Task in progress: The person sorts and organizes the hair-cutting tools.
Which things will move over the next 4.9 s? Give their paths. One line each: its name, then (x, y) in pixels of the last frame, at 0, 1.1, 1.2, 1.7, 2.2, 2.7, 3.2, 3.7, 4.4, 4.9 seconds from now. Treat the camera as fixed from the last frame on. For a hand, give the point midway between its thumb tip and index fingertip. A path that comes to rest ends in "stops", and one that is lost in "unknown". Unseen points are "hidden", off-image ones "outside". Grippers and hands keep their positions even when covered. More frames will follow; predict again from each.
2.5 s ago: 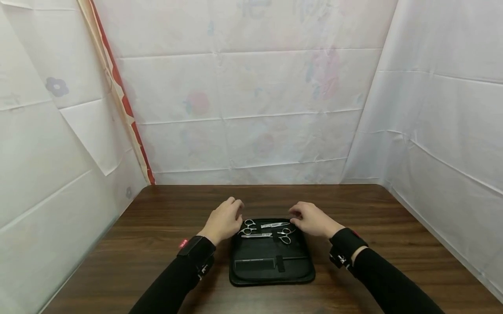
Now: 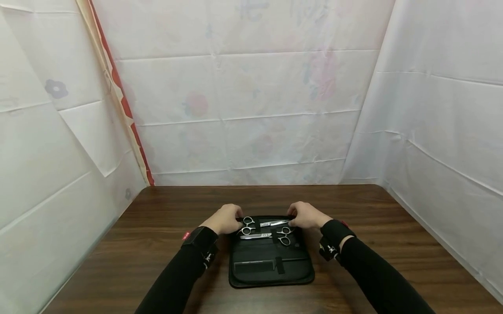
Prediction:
black zippered scissor case: (270, 249) (270, 245) (269, 243) (268, 235) (268, 229) (268, 226) (268, 229) (268, 231) (268, 235) (268, 237)
left hand: (235, 223) (235, 218) (235, 216) (236, 209) (235, 205) (235, 204) (236, 208) (235, 211) (240, 221) (241, 227)
right hand: (282, 221) (283, 217) (283, 216) (282, 208) (283, 205) (283, 205) (283, 208) (284, 209) (284, 217) (282, 224)

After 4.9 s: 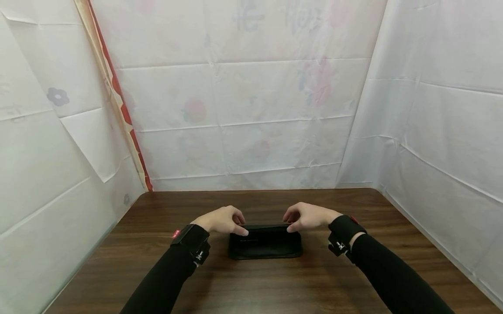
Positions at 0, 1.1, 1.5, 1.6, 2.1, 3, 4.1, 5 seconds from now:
left hand: (239, 230) (241, 239) stops
right hand: (279, 226) (276, 235) stops

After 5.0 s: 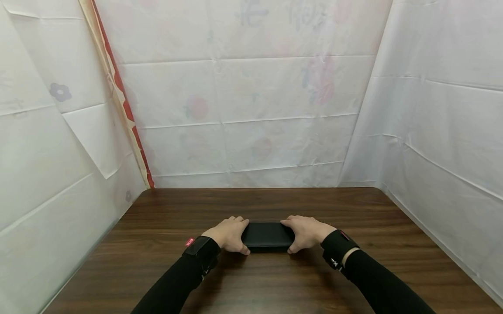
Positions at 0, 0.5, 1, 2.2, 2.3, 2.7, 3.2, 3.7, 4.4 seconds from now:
right hand: (278, 238) (277, 237) (278, 238) (280, 236) (281, 235) (291, 229) (295, 228) stops

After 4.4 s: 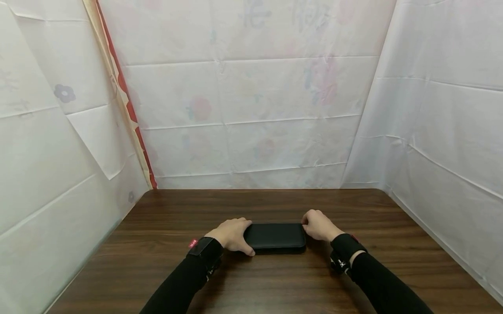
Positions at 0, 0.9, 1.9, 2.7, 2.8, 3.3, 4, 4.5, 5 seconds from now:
right hand: (297, 226) (297, 229) (300, 231) (298, 230) (298, 230) (298, 231) (303, 234) stops

